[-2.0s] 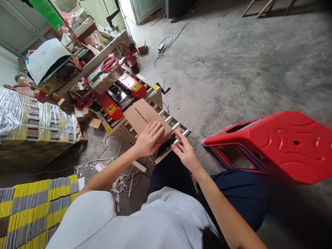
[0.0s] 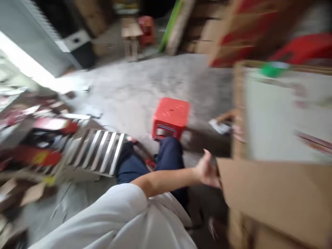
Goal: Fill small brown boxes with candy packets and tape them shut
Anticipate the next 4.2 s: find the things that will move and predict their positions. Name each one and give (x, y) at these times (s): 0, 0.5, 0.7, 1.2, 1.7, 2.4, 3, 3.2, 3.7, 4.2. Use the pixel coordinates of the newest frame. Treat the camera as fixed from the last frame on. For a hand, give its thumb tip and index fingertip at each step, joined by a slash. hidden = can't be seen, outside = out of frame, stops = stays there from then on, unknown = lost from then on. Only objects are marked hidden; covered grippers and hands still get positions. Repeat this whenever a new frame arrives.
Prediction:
small brown box of candy packets: (280, 204) (148, 155) (112, 142) (100, 152) (105, 156) (95, 150) (105, 150) (102, 150) (101, 148) (86, 147)

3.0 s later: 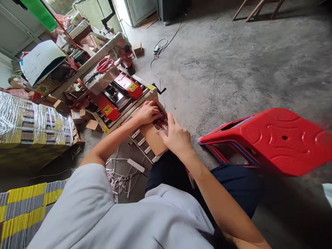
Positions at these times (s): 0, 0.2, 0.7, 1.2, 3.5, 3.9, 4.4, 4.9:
small brown box of candy packets: (155, 129) (152, 127) (153, 124) (142, 115) hidden hidden hidden hidden
small brown box of candy packets: hidden hidden hidden hidden hidden (143, 138) (145, 129) (151, 131)
left hand: (162, 115)/(158, 118) (149, 110)/(148, 115) (168, 156)/(164, 122) (153, 130)/(150, 113) unknown
right hand: (156, 129)/(167, 112) (145, 148)/(157, 123) (164, 144)/(170, 122) (180, 147)/(179, 131) (265, 246)/(251, 238) (178, 138)/(170, 138) (153, 142)/(150, 129) (155, 140)/(149, 127)

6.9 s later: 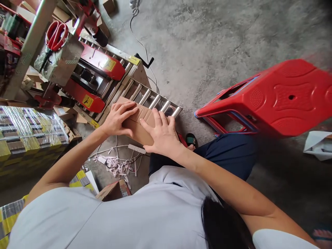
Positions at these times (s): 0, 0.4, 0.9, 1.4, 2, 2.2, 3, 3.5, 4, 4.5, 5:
small brown box of candy packets: (140, 123) (139, 120) (81, 88) hidden hidden hidden hidden hidden hidden hidden hidden
small brown box of candy packets: hidden hidden hidden hidden hidden outside (186, 136) (130, 119) (138, 120) (137, 118) (135, 116)
left hand: (135, 133)/(138, 108) (131, 136)/(137, 108) (119, 134)/(109, 126) (166, 123)/(165, 115) outside outside (154, 110)/(159, 114) (101, 120)/(103, 112) (111, 140)/(121, 122) (125, 119)/(118, 113) (135, 118)/(144, 109)
right hand: (143, 146)/(140, 119) (143, 145)/(139, 116) (94, 105)/(92, 77) (220, 166)/(216, 160) unknown

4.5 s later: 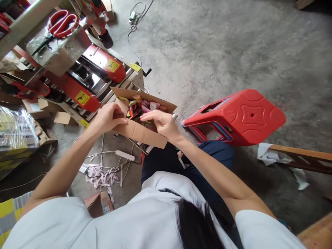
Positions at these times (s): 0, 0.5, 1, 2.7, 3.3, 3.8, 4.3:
small brown box of candy packets: outside outside outside outside hidden hidden (140, 108)
left hand: (127, 119)/(119, 113) (140, 118)/(148, 112) (137, 133)/(133, 104) unknown
right hand: (154, 116)/(141, 116) (154, 113)/(151, 99) (148, 143)/(145, 120) (271, 228)/(263, 210) unknown

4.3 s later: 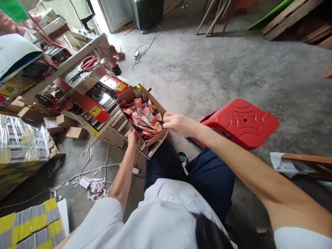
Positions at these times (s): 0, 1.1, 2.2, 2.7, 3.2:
left hand: (135, 123)/(138, 124) (132, 96)/(132, 96) (157, 132)/(151, 112) unknown
right hand: (165, 127)/(168, 131) (151, 104)/(143, 101) (166, 123)/(169, 111) (217, 179)/(216, 170) unknown

